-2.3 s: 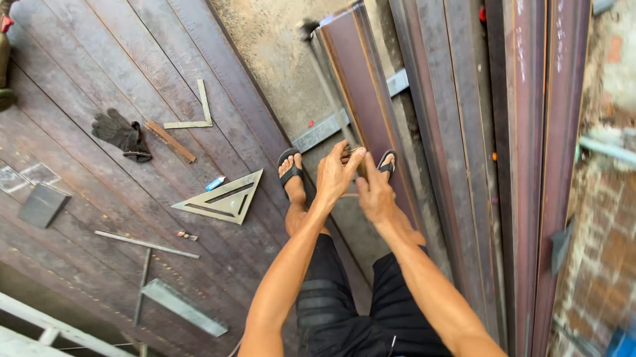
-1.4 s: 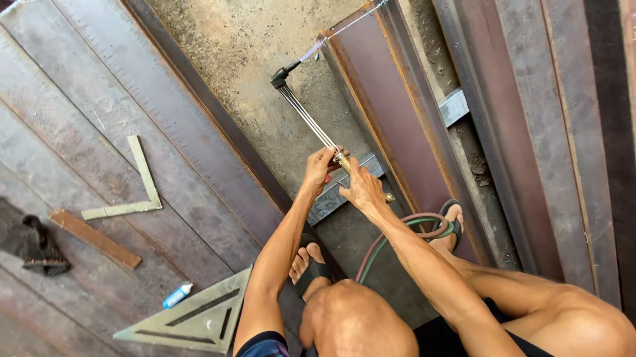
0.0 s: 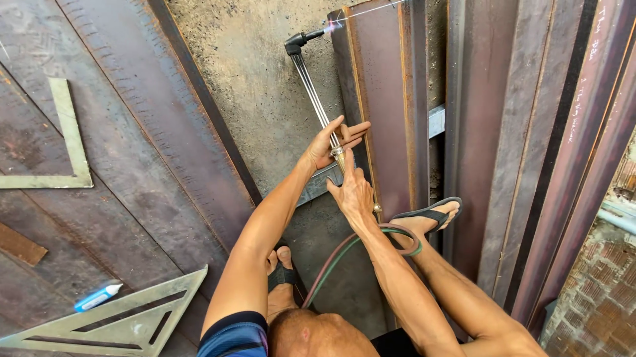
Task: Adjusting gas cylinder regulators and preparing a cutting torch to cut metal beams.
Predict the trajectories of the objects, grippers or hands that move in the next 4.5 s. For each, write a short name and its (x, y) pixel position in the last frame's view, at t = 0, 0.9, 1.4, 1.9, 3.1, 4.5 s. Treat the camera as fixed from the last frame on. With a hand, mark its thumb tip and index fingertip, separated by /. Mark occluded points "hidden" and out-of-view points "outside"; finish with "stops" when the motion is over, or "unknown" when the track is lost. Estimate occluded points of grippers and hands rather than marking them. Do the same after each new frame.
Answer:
left hand: (340, 114)/(348, 138) (336, 101)/(368, 110) stops

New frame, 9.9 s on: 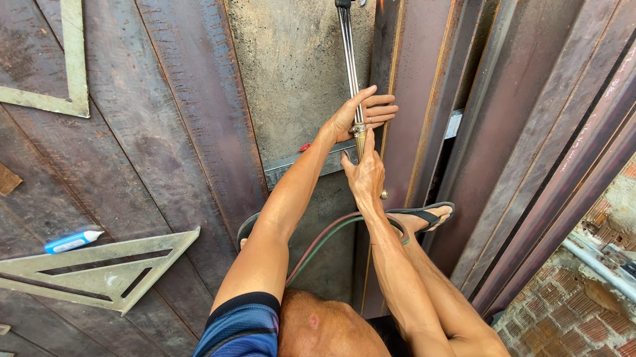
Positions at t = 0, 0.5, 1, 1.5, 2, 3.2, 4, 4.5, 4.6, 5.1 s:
gas cutting torch with brass handle: (358, 114) (358, 115) (358, 115) (359, 115) (359, 115) (358, 115) (358, 136) (453, 174) (500, 185) (541, 201)
left hand: (372, 85)/(393, 96) (372, 85)/(394, 95) (373, 86)/(394, 95) (374, 86)/(394, 94) (374, 87)/(394, 94) (374, 86)/(394, 93) (364, 104)/(397, 103) (437, 163)/(456, 149) (434, 192)/(444, 177) (434, 253)/(437, 246)
right hand: (344, 155)/(370, 130) (344, 155)/(370, 130) (345, 155)/(371, 131) (344, 156)/(371, 131) (344, 156)/(371, 132) (343, 156)/(370, 131) (348, 191)/(372, 148) (449, 231)/(448, 186) (509, 242)/(480, 193) (571, 289)/(524, 216)

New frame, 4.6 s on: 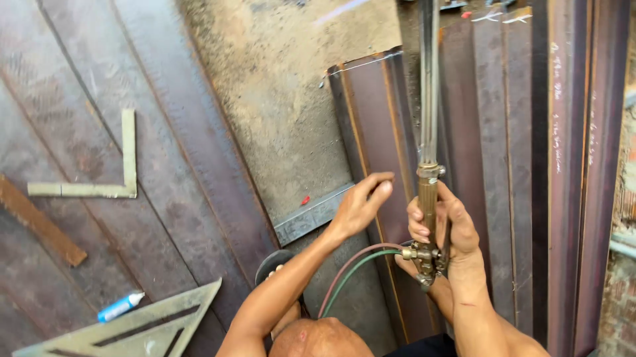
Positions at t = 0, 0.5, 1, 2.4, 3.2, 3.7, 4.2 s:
gas cutting torch with brass handle: (428, 164) (467, 168) (464, 170) (334, 165) stops
left hand: (388, 186)/(396, 175) (415, 243)/(420, 239) (414, 244)/(419, 239) (323, 148)/(331, 149) (324, 144)/(331, 143) stops
right hand: (452, 204)/(420, 175) (504, 221)/(449, 178) (497, 220)/(447, 179) (332, 200)/(346, 174) stops

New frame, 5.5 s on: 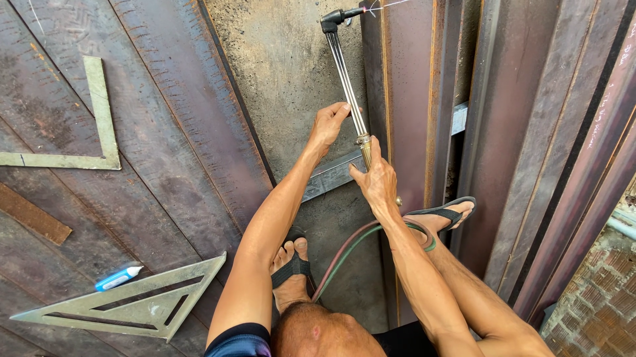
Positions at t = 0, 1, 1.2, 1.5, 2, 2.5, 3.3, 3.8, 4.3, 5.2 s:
gas cutting torch with brass handle: (360, 126) (359, 126) (359, 126) (360, 126) (360, 126) (363, 129) outside outside outside outside
left hand: (350, 104)/(357, 102) (350, 104)/(356, 103) (351, 103)/(357, 103) (352, 102)/(357, 102) (350, 103)/(356, 102) (354, 104)/(359, 104) (493, 306)/(505, 299) (510, 341)/(515, 335) outside/(509, 349) outside
right hand: (352, 168)/(373, 139) (352, 168)/(372, 140) (351, 167)/(372, 139) (352, 167)/(373, 139) (352, 166)/(372, 139) (352, 174)/(375, 139) outside outside outside/(626, 319) outside/(625, 292)

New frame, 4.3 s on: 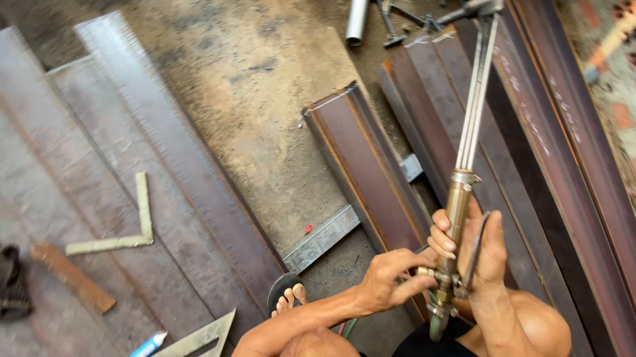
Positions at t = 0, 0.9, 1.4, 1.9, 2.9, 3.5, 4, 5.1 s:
gas cutting torch with brass handle: (464, 171) (499, 162) outside hidden hidden hidden hidden hidden
left hand: (433, 285)/(434, 268) outside unknown
right hand: (497, 217)/(459, 193) (501, 192)/(502, 199) unknown

